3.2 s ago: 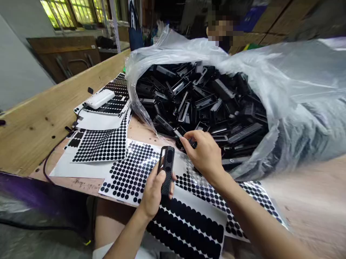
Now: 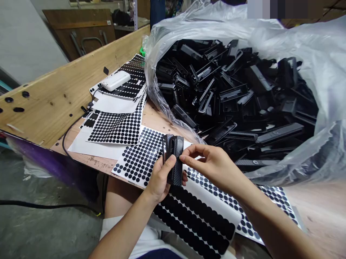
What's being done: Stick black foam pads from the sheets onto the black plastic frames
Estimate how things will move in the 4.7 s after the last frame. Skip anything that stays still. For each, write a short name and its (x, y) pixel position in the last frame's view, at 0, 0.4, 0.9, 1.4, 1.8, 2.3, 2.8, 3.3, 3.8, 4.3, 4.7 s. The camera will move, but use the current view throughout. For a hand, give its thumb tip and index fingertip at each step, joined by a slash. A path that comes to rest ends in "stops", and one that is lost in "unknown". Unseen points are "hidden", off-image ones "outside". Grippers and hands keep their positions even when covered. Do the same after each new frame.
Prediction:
black plastic frame: (168, 155) (168, 154) (169, 151) (160, 152) (179, 160) (179, 158) (179, 158) (179, 158) (179, 160) (169, 155) (174, 162)
black plastic frame: (177, 161) (177, 162) (177, 161) (167, 155) (186, 169) (185, 168) (185, 168) (184, 168) (184, 169) (174, 158) (182, 165)
black plastic frame: hidden hidden hidden hidden hidden hidden hidden hidden (216, 137) (230, 125) (187, 189)
left hand: (175, 153)/(179, 159) (176, 153)/(180, 158) (180, 156)/(181, 160) (164, 147)/(173, 154) (188, 161)/(184, 147) (184, 159)/(178, 145) (184, 159)/(179, 144) (185, 159)/(178, 144) (185, 161)/(179, 144) (173, 150)/(177, 150) (178, 157)/(178, 146)
right hand: (176, 156)/(182, 163) (180, 156)/(183, 163) (191, 146)/(191, 150) (180, 175)/(178, 177) (208, 147)/(207, 153) (196, 149)/(198, 154) (194, 149)/(197, 154) (194, 149)/(195, 151) (205, 135)/(206, 125) (235, 132)/(226, 139) (195, 171)/(189, 169)

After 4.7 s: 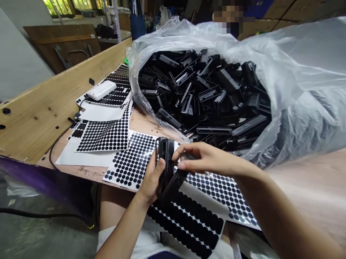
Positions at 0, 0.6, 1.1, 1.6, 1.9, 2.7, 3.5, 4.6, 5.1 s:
black plastic frame: (162, 163) (155, 157) (155, 155) (155, 156) (154, 156) (146, 155) (160, 158) stops
black plastic frame: (169, 164) (159, 158) (162, 158) (162, 159) (162, 158) (150, 157) (165, 161) (166, 161) (167, 163)
black plastic frame: (174, 186) (164, 161) (168, 164) (169, 165) (169, 165) (155, 158) (170, 170) stops
left hand: (163, 156)/(165, 147) (159, 153)/(162, 149) (163, 157)/(160, 146) (166, 158)/(160, 145) (166, 158)/(160, 147) (149, 150)/(155, 151) (168, 160)/(168, 151) (170, 161)/(167, 152) (170, 160)/(166, 150)
right hand: (177, 167)/(174, 166) (180, 166)/(180, 170) (170, 162)/(175, 165) (165, 164)/(172, 167) (167, 162)/(173, 167) (169, 181)/(165, 184) (173, 149)/(177, 154) (173, 151)/(177, 152) (173, 153)/(176, 130)

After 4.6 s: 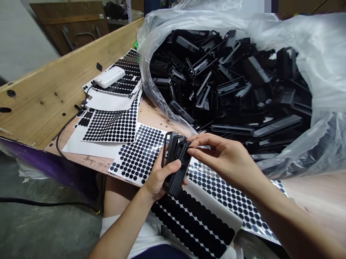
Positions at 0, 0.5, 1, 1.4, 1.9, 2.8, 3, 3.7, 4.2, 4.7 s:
black plastic frame: (170, 155) (169, 156) (222, 167) outside hidden hidden hidden hidden hidden hidden
black plastic frame: (175, 158) (176, 160) (231, 180) outside hidden hidden hidden hidden hidden hidden
black plastic frame: (181, 169) (182, 169) (242, 193) outside hidden hidden hidden hidden hidden hidden
black plastic frame: hidden hidden hidden hidden (250, 151) (209, 195) (207, 182) (184, 173) (168, 161) (169, 156)
left hand: (181, 160)/(176, 148) (181, 159)/(175, 146) (192, 164)/(177, 140) (204, 164)/(198, 155) (198, 164)/(194, 159) (199, 174)/(198, 162) (204, 175)/(195, 176) (191, 166)/(186, 159) (163, 153)/(174, 155) (164, 150)/(174, 149)
right hand: (187, 149)/(190, 150) (186, 151)/(191, 125) (237, 171)/(220, 149) outside (262, 180)/(247, 171) (195, 187)/(181, 180) (215, 201)/(194, 177) (210, 148)/(195, 147) (210, 135)/(205, 133) (199, 133)/(198, 132)

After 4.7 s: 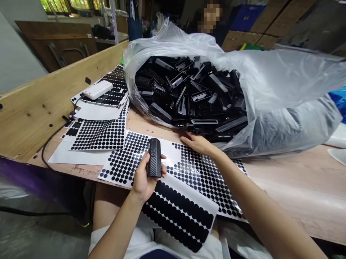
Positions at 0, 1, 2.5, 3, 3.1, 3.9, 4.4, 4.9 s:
black plastic frame: (155, 158) (161, 163) (161, 165) (161, 165) (161, 165) (146, 157) (142, 158) (166, 166)
left hand: (150, 152)/(159, 151) (159, 156)/(164, 158) (157, 157)/(164, 157) (157, 158)/(164, 158) (157, 158)/(164, 158) (142, 153)/(151, 153) (140, 154)/(149, 155) (163, 164)/(174, 168)
right hand: (181, 137)/(180, 136) (182, 160)/(182, 163) (159, 160)/(166, 166) (156, 165)/(165, 167) (157, 164)/(165, 167) (164, 167)/(163, 167) (168, 171)/(167, 172) (176, 150)/(180, 156)

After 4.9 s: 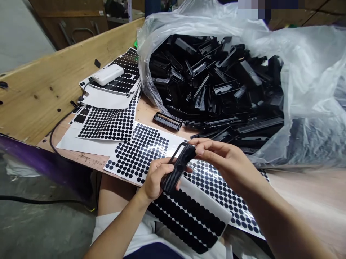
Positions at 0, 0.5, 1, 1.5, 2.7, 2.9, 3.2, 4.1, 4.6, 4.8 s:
black plastic frame: (178, 166) (176, 167) (176, 168) (175, 168) (159, 153) (157, 154) (156, 151) (158, 153) stops
black plastic frame: (167, 122) (167, 122) (167, 122) (167, 122) (192, 147) (176, 165) (169, 164) stops
left hand: (175, 164)/(187, 169) (175, 164)/(186, 169) (174, 165)/(186, 169) (173, 163)/(186, 168) (160, 150)/(169, 151) (167, 161)/(171, 155) (167, 153)/(174, 158) (163, 150)/(170, 153) (164, 151)/(170, 149) (164, 151)/(169, 150)
right hand: (194, 150)/(196, 156) (191, 150)/(193, 155) (188, 150)/(191, 155) (189, 150)/(189, 153) (206, 144)/(195, 151) (185, 165)/(174, 171) (182, 164)/(183, 176) (176, 163)/(181, 169) (169, 164)/(177, 169) (169, 164)/(176, 168)

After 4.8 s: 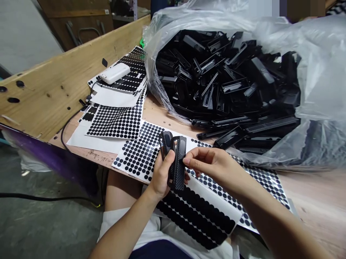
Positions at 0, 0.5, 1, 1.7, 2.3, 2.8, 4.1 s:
black plastic frame: (168, 150) (166, 150) (167, 149) (165, 149) (168, 150) (171, 151) (153, 149)
black plastic frame: (179, 163) (178, 163) (180, 162) (176, 153) (179, 154) (182, 155) (165, 156)
black plastic frame: hidden (230, 136) (230, 136) (210, 143) (214, 177) (212, 154) (220, 156)
sheet of oblong black foam pads: (199, 210) (199, 210) (199, 210) (199, 210) (199, 210) (199, 210) (196, 189)
left hand: (173, 149)/(177, 148) (173, 148)/(175, 149) (174, 149)/(173, 147) (178, 149)/(177, 148) (180, 151)/(182, 154) (183, 153)/(179, 146) (169, 157)/(161, 142)
right hand: (179, 161)/(185, 166) (180, 159)/(187, 159) (180, 156)/(188, 154) (224, 131)/(212, 126) (213, 202)/(192, 165) (207, 144)/(209, 136) (202, 186)/(194, 168)

